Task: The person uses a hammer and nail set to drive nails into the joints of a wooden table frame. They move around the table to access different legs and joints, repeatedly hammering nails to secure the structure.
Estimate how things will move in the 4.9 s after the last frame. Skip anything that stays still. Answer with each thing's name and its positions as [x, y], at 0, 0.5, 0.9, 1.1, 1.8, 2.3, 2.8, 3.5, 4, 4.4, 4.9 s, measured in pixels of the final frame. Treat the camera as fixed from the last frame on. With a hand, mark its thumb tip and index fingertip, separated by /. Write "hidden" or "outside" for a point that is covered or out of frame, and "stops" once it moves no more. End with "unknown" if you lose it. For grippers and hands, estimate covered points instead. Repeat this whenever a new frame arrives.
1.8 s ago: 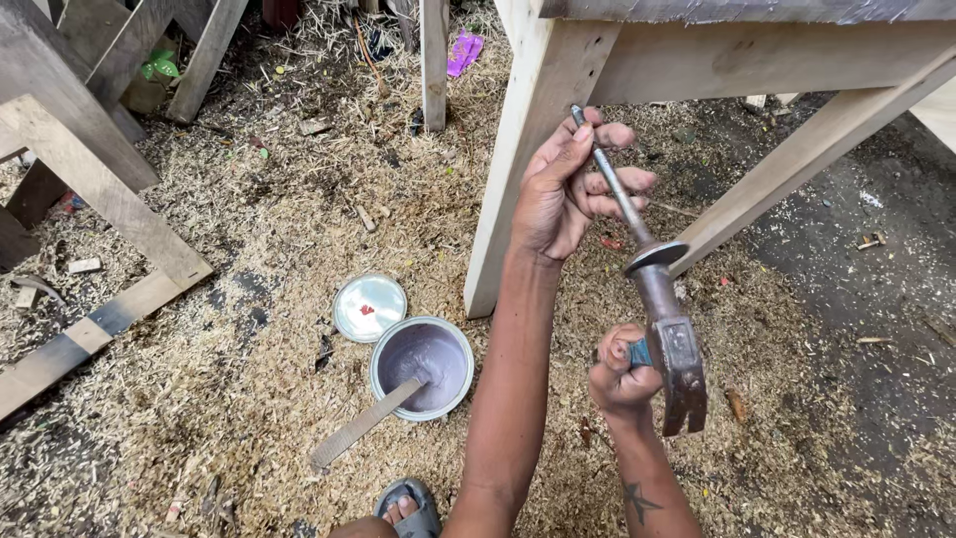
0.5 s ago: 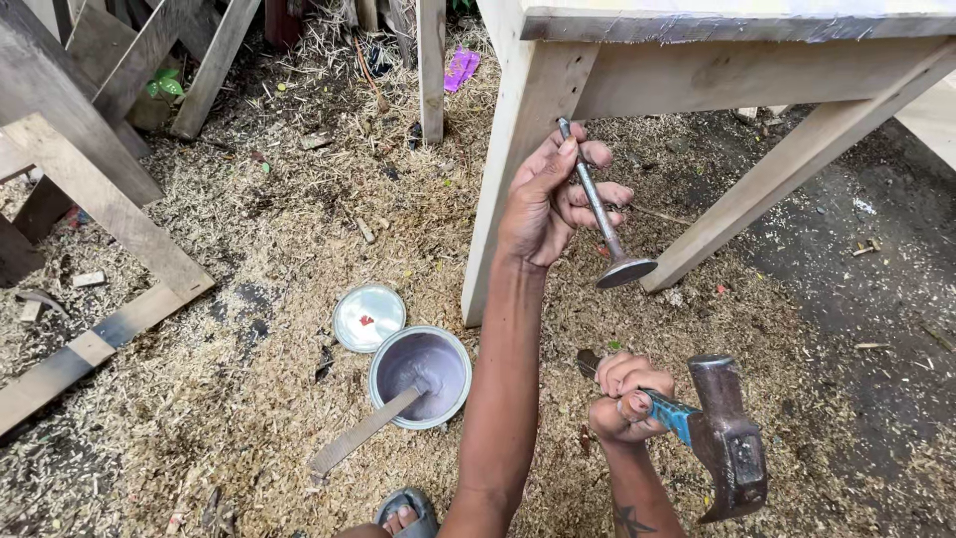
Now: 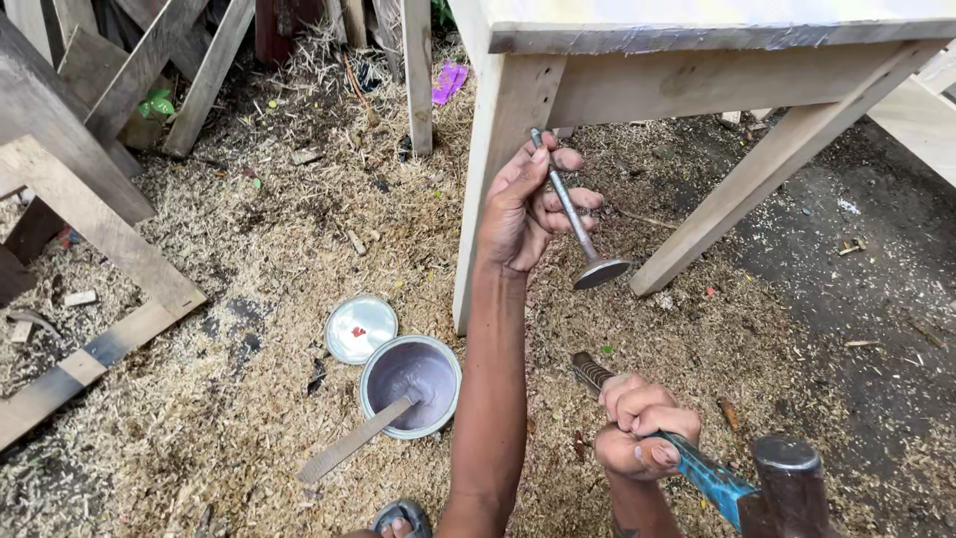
claw hammer with blue handle: [717, 486] [707, 509] [684, 430] [707, 448] outside [51, 492] [98, 432] outside outside outside outside
valve-shaped metal nail set: [569, 206] [572, 201] [571, 220] [566, 263] outside outside [68, 458] outside hidden hidden hidden
flat gray-blue scraper sheet: hidden hidden hidden hidden outside outside outside outside outside [64, 378] [300, 447]
left hand: [554, 100]/[582, 85] [552, 87]/[583, 74] [556, 126]/[583, 118] [557, 200]/[573, 202] outside [113, 448]/[123, 483] [94, 397]/[119, 430] outside outside outside outside
right hand: [665, 448]/[647, 417] [626, 427]/[621, 419] [634, 402]/[625, 397] [662, 428]/[642, 411] outside [238, 309]/[245, 344] outside/[477, 24] outside outside [48, 385]/[56, 391] [295, 435]/[293, 445]

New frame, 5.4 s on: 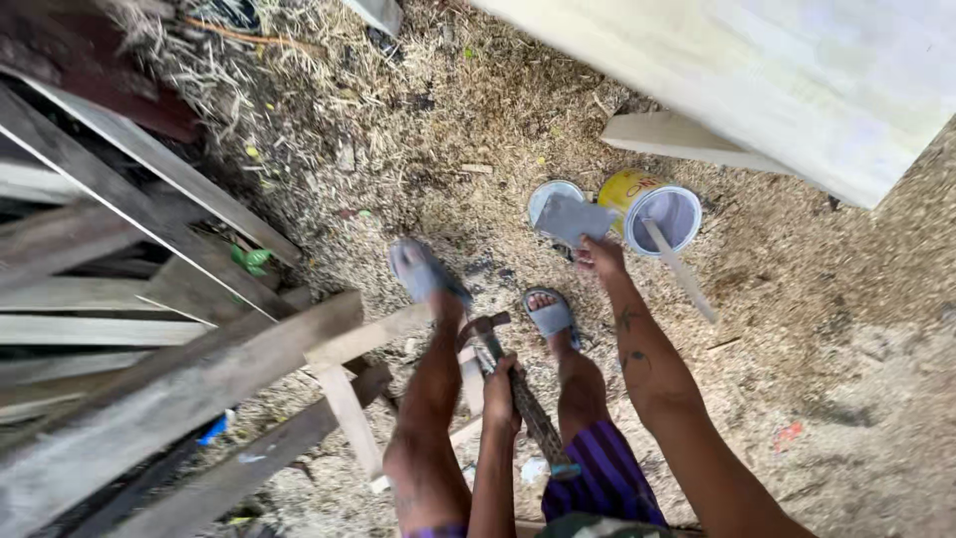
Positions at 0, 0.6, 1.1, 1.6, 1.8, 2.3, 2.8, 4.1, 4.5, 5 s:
claw hammer with blue handle: [505, 377] [432, 242] [447, 198] [431, 193] [408, 175] [371, 77] [394, 33] [417, 19] [350, 94] [378, 11]
valve-shaped metal nail set: hidden [418, 202] [388, 164] [330, 75] [286, 40] outside outside outside outside outside
flat gray-blue scraper sheet: [574, 220] [562, 178] stops
left hand: [509, 357]/[516, 361] [433, 197]/[437, 218] [395, 157]/[384, 157] [335, 69]/[339, 73] [302, 28]/[310, 30] outside outside outside outside outside
right hand: [575, 231]/[574, 236] [443, 239]/[445, 212] [434, 197]/[433, 202] [406, 186]/[405, 194] [375, 160]/[389, 159] [344, 56]/[364, 55] [366, 23]/[375, 32] [422, 67]/[414, 52] [324, 76]/[335, 70] [352, 23]/[361, 29]

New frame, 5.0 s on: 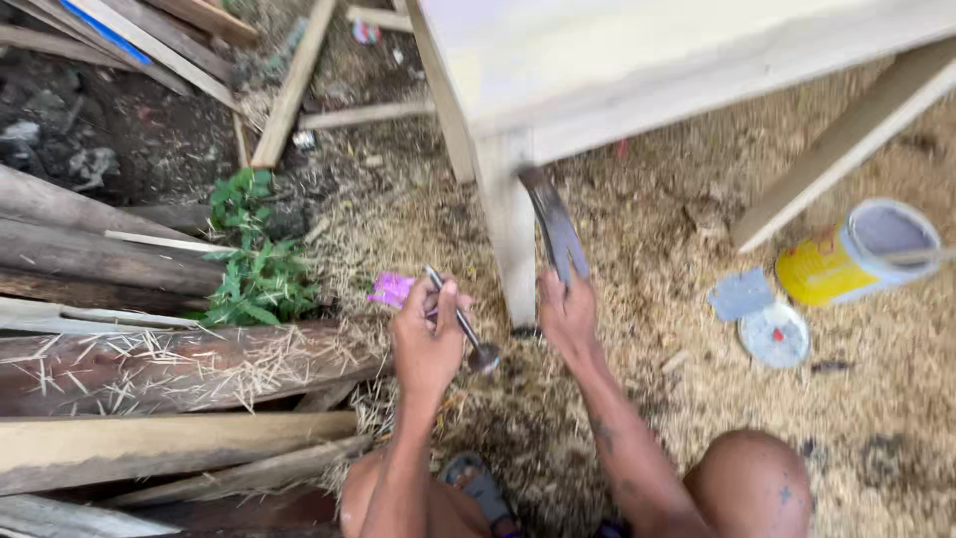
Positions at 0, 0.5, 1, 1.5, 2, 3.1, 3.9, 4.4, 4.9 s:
claw hammer with blue handle: [560, 254] [672, 354] [660, 443] [678, 460] [681, 385] [686, 450] [682, 423] [662, 385] [709, 448]
valve-shaped metal nail set: [459, 317] [565, 206] [582, 209] [586, 201] [576, 200] [569, 211] stops
left hand: [451, 285]/[457, 278] [544, 163]/[558, 162] [550, 158]/[566, 149] [549, 151]/[571, 137] [538, 151]/[559, 135] [535, 164]/[554, 152] [545, 174]/[563, 161] stops
right hand: [553, 271]/[545, 287] [657, 366]/[634, 377] [666, 444]/[630, 426] [633, 436]/[633, 424] [664, 401]/[638, 369] [664, 456]/[640, 434] [656, 424]/[644, 420] [626, 377]/[628, 364] [650, 391]/[649, 369]

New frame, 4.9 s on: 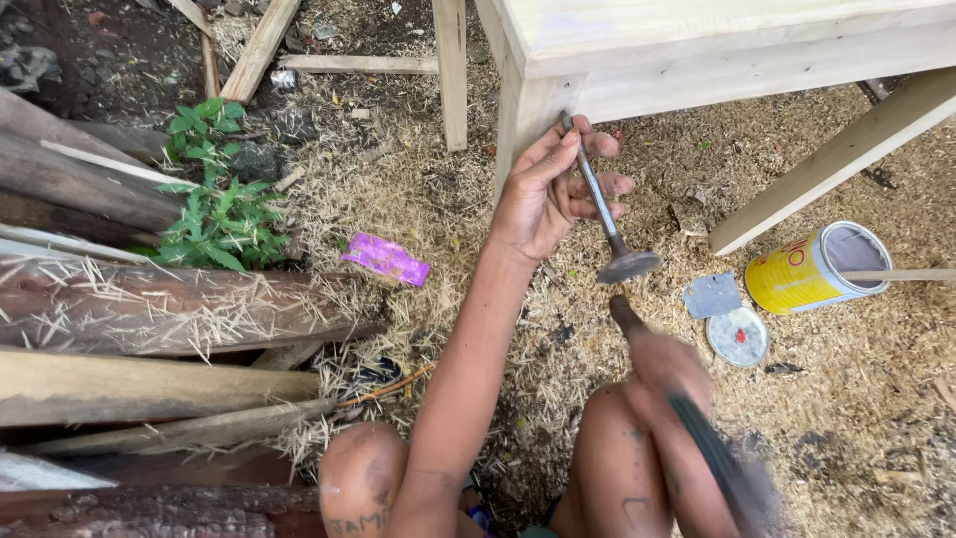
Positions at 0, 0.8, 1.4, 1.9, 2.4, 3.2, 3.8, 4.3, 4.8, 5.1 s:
claw hammer with blue handle: [699, 433] [660, 413] [667, 407] [631, 392] [636, 363] [659, 402] [651, 419] [784, 376] [807, 331] [808, 332]
valve-shaped metal nail set: [596, 191] [583, 194] [571, 211] [567, 214] [574, 206] [572, 205] [557, 233] [808, 173] [797, 138] [792, 134]
left hand: [572, 136]/[591, 132] [563, 140]/[580, 132] [552, 161]/[570, 151] [549, 165]/[568, 150] [549, 155]/[571, 142] [554, 151]/[565, 147] [554, 179]/[566, 177] [808, 114]/[816, 120] [780, 78]/[802, 69] [774, 72]/[800, 62]
right hand: [647, 375]/[646, 354] [628, 384]/[636, 357] [643, 376]/[636, 372] [612, 361]/[620, 363] [623, 338]/[628, 351] [634, 361]/[645, 365] [637, 378]/[635, 375] [771, 393]/[729, 372] [802, 341]/[753, 333] [800, 337]/[754, 323]

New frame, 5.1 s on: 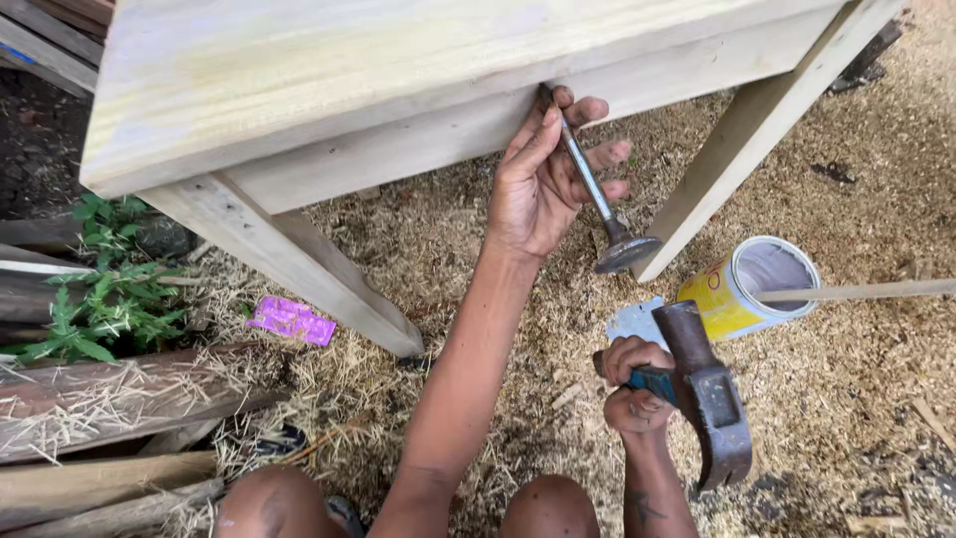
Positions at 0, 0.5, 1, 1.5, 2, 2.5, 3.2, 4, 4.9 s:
claw hammer with blue handle: [669, 386] [657, 353] [685, 439] [660, 419] [667, 401] [662, 395] [747, 522] [748, 466] [760, 403]
valve-shaped metal nail set: [587, 176] [588, 175] [596, 174] [604, 172] [616, 164] [615, 169] [630, 158] [618, 171] [620, 151]
left hand: [550, 113]/[572, 100] [551, 111]/[572, 102] [561, 110]/[581, 102] [574, 107]/[582, 122] [577, 99]/[588, 107] [580, 104]/[589, 115] [583, 84]/[598, 97] [579, 107]/[587, 112] [573, 79]/[593, 89]
right hand: [649, 396]/[624, 374] [633, 368]/[615, 348] [670, 448]/[630, 394] [632, 427]/[619, 386] [644, 429]/[622, 388] [643, 415]/[618, 382] [759, 465]/[736, 494] [735, 488]/[673, 430] [725, 387]/[684, 392]

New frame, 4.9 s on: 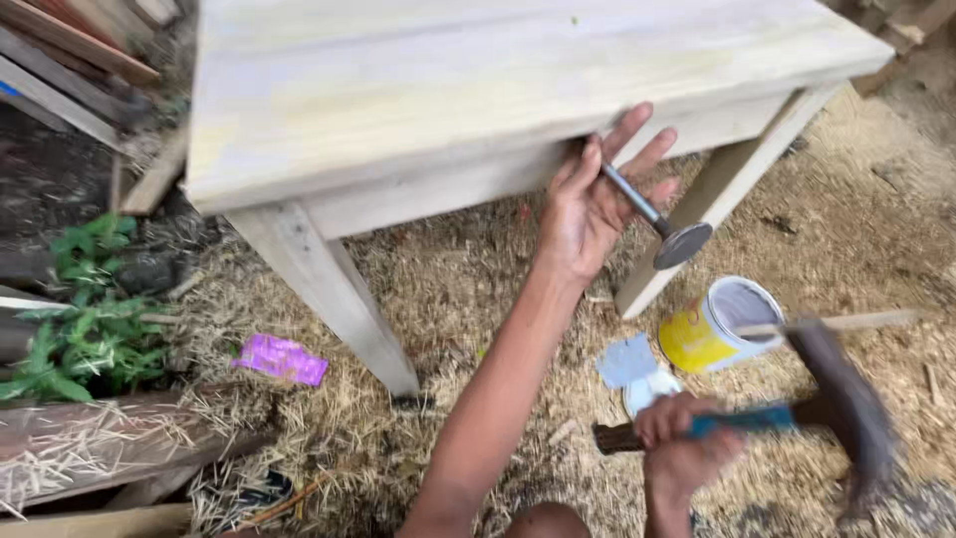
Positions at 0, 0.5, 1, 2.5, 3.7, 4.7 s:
claw hammer with blue handle: [754, 418] [717, 401] [726, 336] [670, 381] [725, 529] [725, 480]
valve-shaped metal nail set: [635, 197] [640, 290] [618, 258] [615, 229] [605, 239] [609, 229]
left hand: [595, 139]/[613, 147] [624, 223]/[639, 228] [598, 205]/[604, 211] [582, 186]/[590, 188] stops
right hand: [723, 405]/[685, 413] [665, 387]/[661, 351] [687, 356]/[649, 315] [645, 404]/[640, 421] outside/[671, 499] [709, 482]/[655, 451]

